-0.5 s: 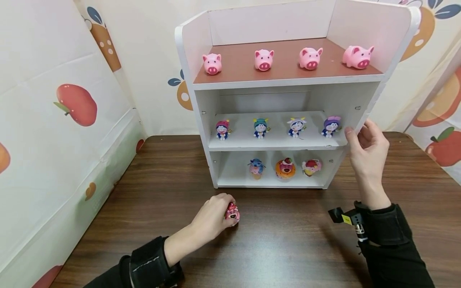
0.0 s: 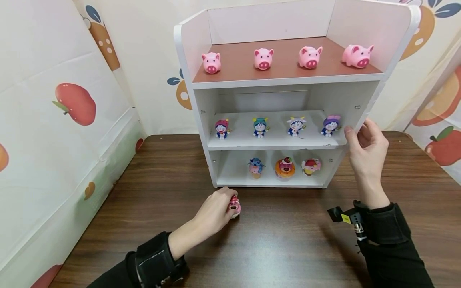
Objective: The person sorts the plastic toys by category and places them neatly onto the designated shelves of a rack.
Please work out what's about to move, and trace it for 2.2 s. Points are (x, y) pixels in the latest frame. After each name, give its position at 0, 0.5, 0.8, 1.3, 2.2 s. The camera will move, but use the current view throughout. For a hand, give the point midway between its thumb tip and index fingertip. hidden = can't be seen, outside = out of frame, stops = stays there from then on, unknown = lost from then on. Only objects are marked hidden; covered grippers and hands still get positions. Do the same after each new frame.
small pink and red bear figurine: (235, 206) (236, 186) (236, 175) (232, 168) hidden
left hand: (237, 204) (237, 186) (235, 177) (233, 170) (231, 162)

